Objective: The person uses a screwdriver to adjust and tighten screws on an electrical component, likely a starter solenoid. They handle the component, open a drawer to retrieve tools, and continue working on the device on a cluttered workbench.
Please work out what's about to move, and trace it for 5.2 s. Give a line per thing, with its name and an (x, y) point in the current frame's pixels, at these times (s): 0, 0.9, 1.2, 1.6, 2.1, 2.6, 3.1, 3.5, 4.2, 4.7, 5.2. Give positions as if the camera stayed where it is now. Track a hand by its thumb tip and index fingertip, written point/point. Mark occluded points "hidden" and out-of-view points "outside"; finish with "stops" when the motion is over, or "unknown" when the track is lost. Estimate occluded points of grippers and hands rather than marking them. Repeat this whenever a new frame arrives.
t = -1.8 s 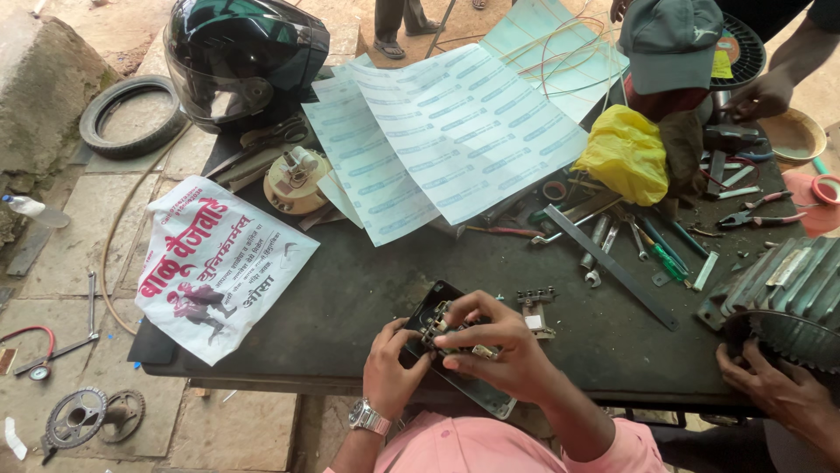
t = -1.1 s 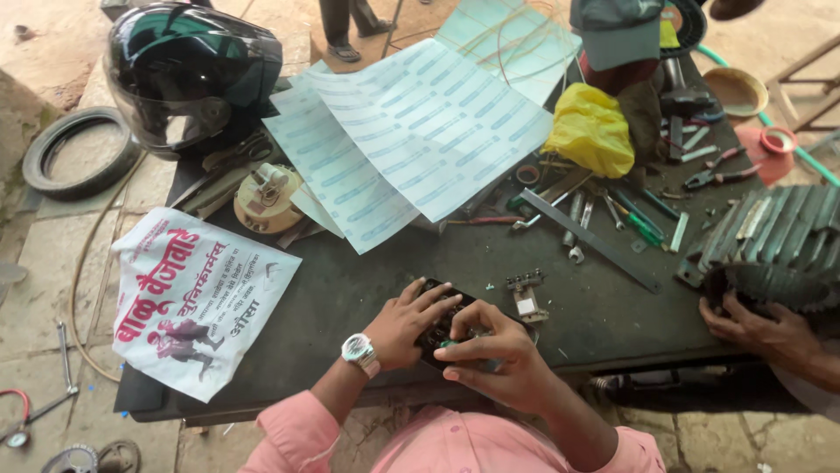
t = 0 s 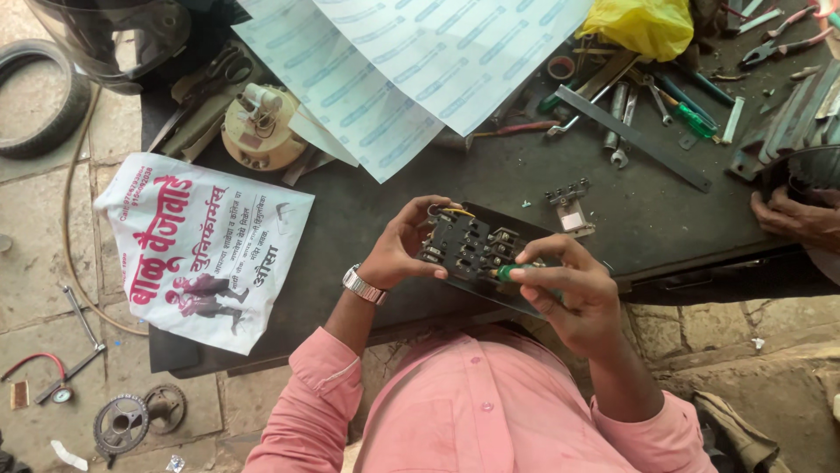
green-handled screwdriver: (504, 273) (617, 253) (583, 344) (554, 340) (570, 286) (754, 292) (666, 215) (661, 201) (624, 266) (549, 310) (583, 304)
grey contact block with terminals: (457, 243) (374, 268) (381, 275) (403, 283) (433, 301) (432, 294) (480, 272) (487, 268) (485, 273) (485, 273) (480, 292)
black starter housing box: (505, 256) (505, 256) (505, 256) (504, 259) (493, 215) (506, 203) stops
metal bracket with contact bar: (571, 209) (571, 209) (571, 209) (571, 209) (571, 209) (571, 209) (641, 191) (643, 178) stops
small dark grey cover plate: hidden hidden hidden hidden hidden hidden hidden hidden (411, 263) (393, 271) (393, 271)
left hand: (441, 278)/(445, 202) (403, 292)/(364, 235) (408, 304)/(365, 242) (413, 314)/(382, 247) (450, 337)/(411, 268) (442, 324)/(405, 264) (486, 305)/(456, 248) (481, 310)/(459, 243) (422, 301)/(391, 248) (433, 310)/(407, 255) (474, 330)/(473, 258)
right hand: (521, 292)/(517, 274) (594, 268)/(592, 236) (550, 353)/(542, 322) (532, 332)/(542, 326) (535, 263)/(542, 263) (705, 248)/(740, 223) (635, 225)/(656, 178) (626, 213)/(654, 170) (587, 254)/(600, 221) (522, 303)/(522, 275) (671, 314)/(620, 323)

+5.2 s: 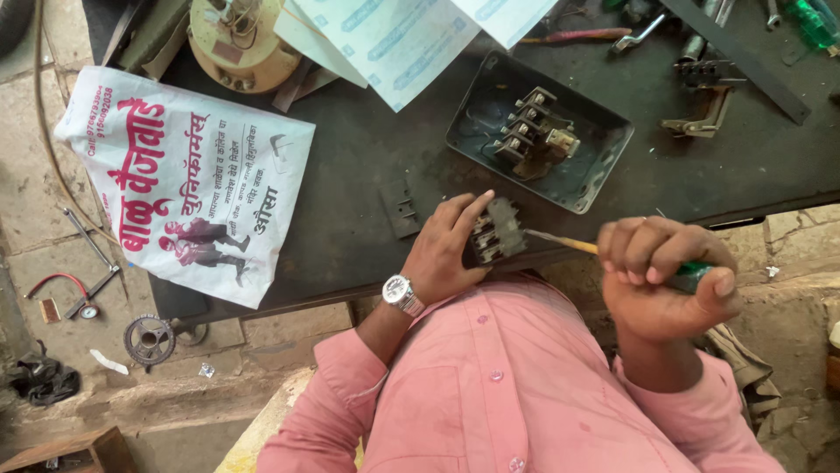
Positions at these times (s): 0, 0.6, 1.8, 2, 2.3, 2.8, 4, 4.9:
green-handled screwdriver: (617, 256) (565, 197) (520, 194) (519, 189) (518, 191) (517, 185) stops
left hand: (486, 269)/(488, 191) (483, 270)/(491, 195) (492, 268)/(482, 200) (491, 261)/(476, 195) (491, 261)/(476, 199) (489, 252)/(474, 190) stops
right hand: (729, 276)/(658, 278) (647, 197)/(593, 186) (548, 173)/(529, 172) (532, 183)/(535, 142) (538, 189)/(540, 151) (541, 181)/(543, 145) (540, 181)/(527, 145) (541, 168)/(548, 134)

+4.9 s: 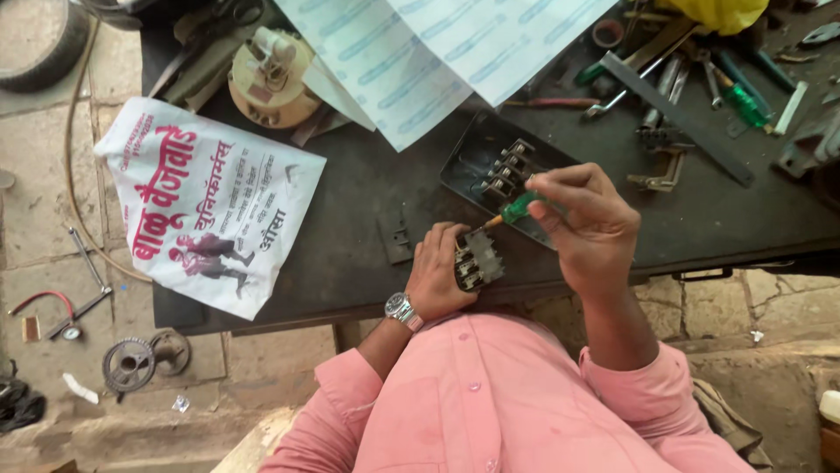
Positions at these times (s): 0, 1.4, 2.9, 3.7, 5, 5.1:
green-handled screwdriver: (509, 213) (518, 249) (505, 251) stops
grey contact block with terminals: (478, 260) (457, 246) (458, 248) (454, 238) stops
left hand: (477, 282)/(467, 224) (477, 264)/(440, 216) (476, 266)/(450, 225) (467, 259)/(463, 249) (469, 260)/(469, 250) (468, 265)/(469, 257)
right hand: (527, 205)/(533, 176) (535, 248)/(544, 220) (532, 267)/(526, 240) (514, 270)/(515, 238) (526, 260)/(518, 226) (515, 263)/(513, 231)

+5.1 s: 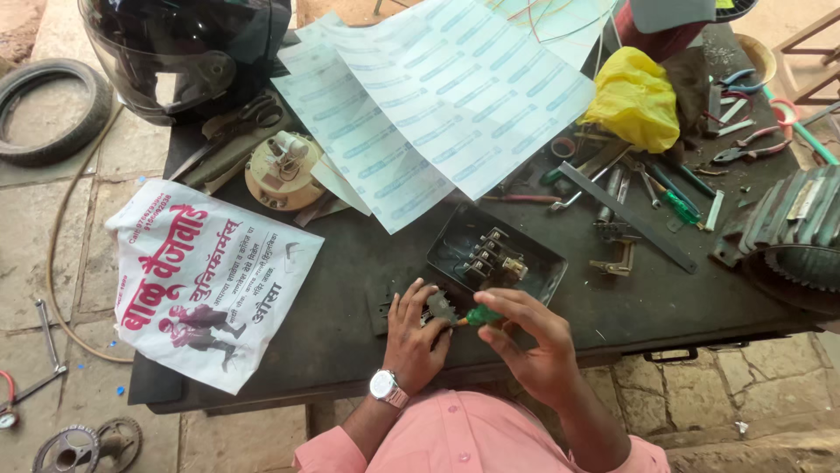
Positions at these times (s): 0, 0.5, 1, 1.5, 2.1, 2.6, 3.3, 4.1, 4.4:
green-handled screwdriver: (475, 317) (502, 306) (496, 301) (493, 304) (477, 336) (483, 333) (497, 329) (572, 272) (586, 295)
left hand: (447, 337)/(447, 328) (444, 331)/(443, 327) (427, 311)/(422, 303) (417, 304)/(393, 265) (427, 346)/(420, 276) (422, 343)/(421, 279) (422, 344)/(420, 291) (433, 345)/(421, 287) (434, 346)/(422, 289)
right hand: (488, 329)/(486, 299) (511, 309)/(515, 287) (503, 306)/(507, 285) (522, 301)/(527, 282) (438, 349)/(432, 287) (438, 348)/(432, 292) (437, 344)/(430, 290) (556, 219)/(557, 199) (500, 185)/(505, 169)

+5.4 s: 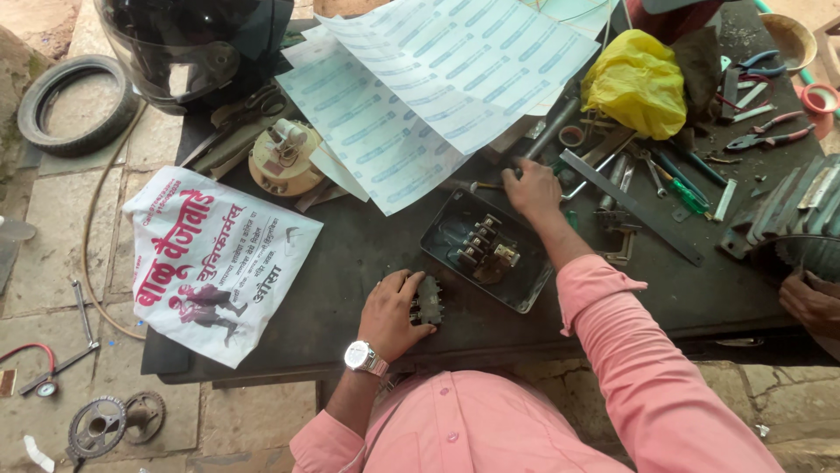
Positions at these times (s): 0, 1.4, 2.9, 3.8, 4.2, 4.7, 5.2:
grey metal pipe: (549, 134) outside outside outside outside (596, 121) (557, 143)
right hand: (504, 168)/(515, 158) outside outside outside outside (622, 78)/(610, 96) (550, 167)/(553, 165)

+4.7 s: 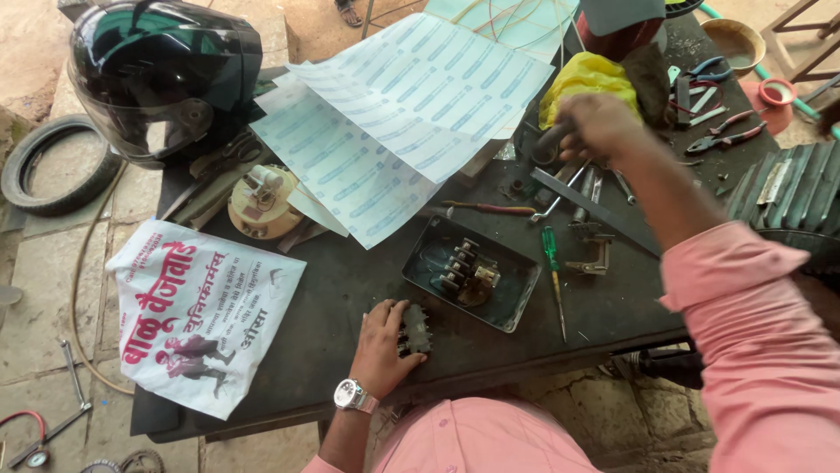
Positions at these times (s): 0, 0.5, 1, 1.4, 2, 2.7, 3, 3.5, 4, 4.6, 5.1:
grey contact block with terminals: (412, 330) (407, 329) (394, 328) (425, 312) stops
grey metal pipe: (551, 141) (518, 164) (495, 160) (495, 160) (495, 160) (495, 160) (495, 160) hidden hidden hidden hidden
metal tool drawer: hidden hidden (692, 330) (684, 360) (668, 335) (688, 359) (658, 356) (652, 359) (646, 370) (644, 385) (650, 396)
left hand: (421, 358)/(404, 300) (415, 360)/(399, 301) (402, 354)/(386, 293) (438, 358)/(428, 305) (567, 347)/(555, 319) (568, 341)/(547, 318) (564, 330)/(550, 305) (597, 309)/(587, 299) (590, 307)/(582, 295) (592, 302)/(586, 290) (597, 296)/(592, 285)
right hand: (567, 100)/(560, 117) (514, 187)/(518, 185) (646, 310)/(643, 310) (647, 373)/(661, 356) (632, 352)/(640, 340) (683, 408)/(677, 403) (637, 412)/(627, 385) (628, 431)/(630, 428) (629, 463)/(629, 460) outside/(625, 471) outside/(629, 472)

